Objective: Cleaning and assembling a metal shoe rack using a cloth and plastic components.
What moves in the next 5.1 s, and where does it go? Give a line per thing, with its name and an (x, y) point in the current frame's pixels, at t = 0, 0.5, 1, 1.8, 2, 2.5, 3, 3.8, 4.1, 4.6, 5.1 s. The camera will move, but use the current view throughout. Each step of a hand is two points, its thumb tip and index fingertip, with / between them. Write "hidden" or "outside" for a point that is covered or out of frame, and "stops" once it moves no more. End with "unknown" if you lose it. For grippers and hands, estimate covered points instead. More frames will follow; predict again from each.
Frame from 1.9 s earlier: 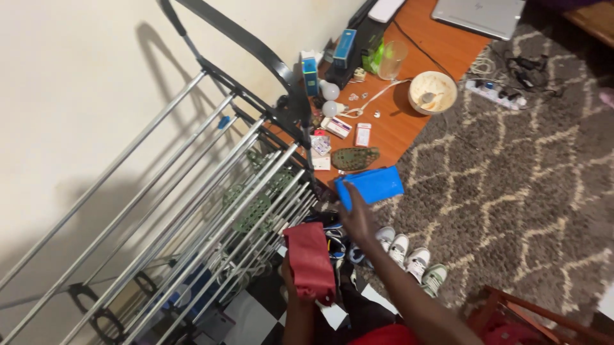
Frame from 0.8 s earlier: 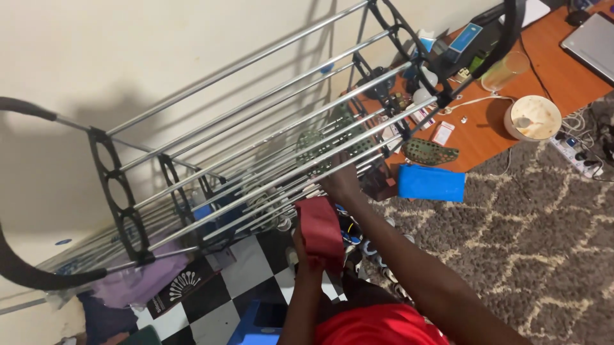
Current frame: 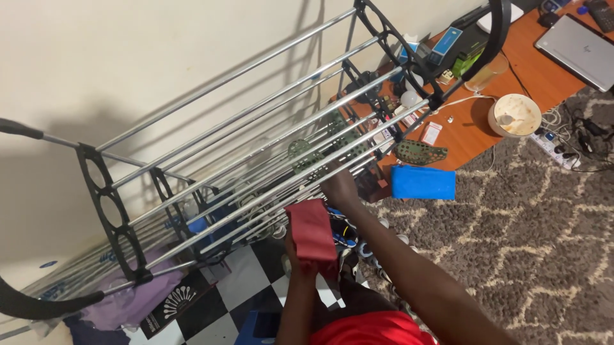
red cloth: (312, 233) (348, 231) (407, 226) (440, 204) (434, 206) (384, 215) (339, 218) (341, 224) (361, 224) (410, 214) (418, 212)
green perforated plastic piece: (310, 158) (380, 194) (468, 179) (481, 159) (486, 159) (470, 156) (470, 156) (470, 156) (470, 156) hidden hidden
green perforated plastic piece: (344, 139) (344, 139) (344, 139) (344, 139) (344, 139) (344, 139) (344, 139) (360, 159) (390, 187) (490, 161) (481, 155)
left hand: (297, 222)/(309, 212) (335, 214)/(346, 208) (397, 204)/(410, 198) (429, 180)/(436, 175) (423, 184)/(431, 180) (369, 199)/(382, 193) (321, 205)/(330, 201) (324, 207)/(334, 198) (347, 208)/(358, 199) (397, 194)/(409, 187) (405, 193)/(416, 191)
right hand: (322, 178)/(322, 163) (384, 219)/(397, 200) (465, 199)/(483, 194) (474, 177)/(488, 171) (479, 174)/(492, 167) (457, 193)/(466, 186) (362, 163)/(370, 142) (365, 178)/(372, 157) (402, 213)/(418, 189) (487, 184)/(508, 174) (476, 175)/(492, 161)

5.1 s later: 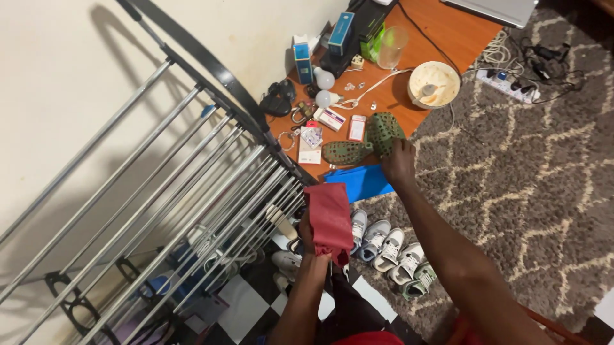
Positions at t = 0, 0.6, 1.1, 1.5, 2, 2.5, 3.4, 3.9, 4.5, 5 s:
red cloth: (330, 219) (290, 247) (251, 274) (243, 279) (277, 221) (225, 287) (270, 264) (261, 234) (256, 253) (206, 281)
green perforated plastic piece: (386, 134) (363, 146) stops
left hand: (312, 205)/(321, 199) (268, 237)/(278, 224) (206, 281)/(229, 258) (218, 277)/(229, 263) (177, 294)/(195, 277) (171, 294)/(193, 278) (211, 299)/(217, 286) (195, 298)/(201, 297) (209, 287)/(212, 289) (196, 294)/(210, 284)
right hand: (385, 157)/(394, 139) (309, 223)/(304, 228) (254, 259)/(257, 253) (240, 269)/(242, 258) (280, 214)/(283, 193) (227, 269)/(216, 269) (278, 251)/(262, 243) (251, 226)/(249, 218) (249, 258)/(234, 249) (212, 292)/(200, 282)

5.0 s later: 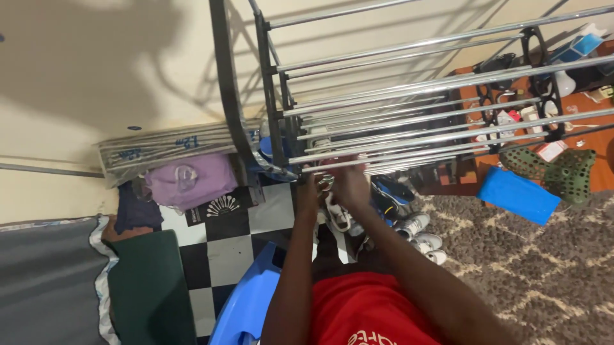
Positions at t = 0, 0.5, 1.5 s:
red cloth: (340, 167) (337, 174) (388, 169)
left hand: (311, 170)/(319, 172) (307, 171)/(316, 173) (298, 173)/(311, 176)
right hand: (338, 179)/(333, 164) (327, 183)/(326, 165) (389, 171)/(388, 170)

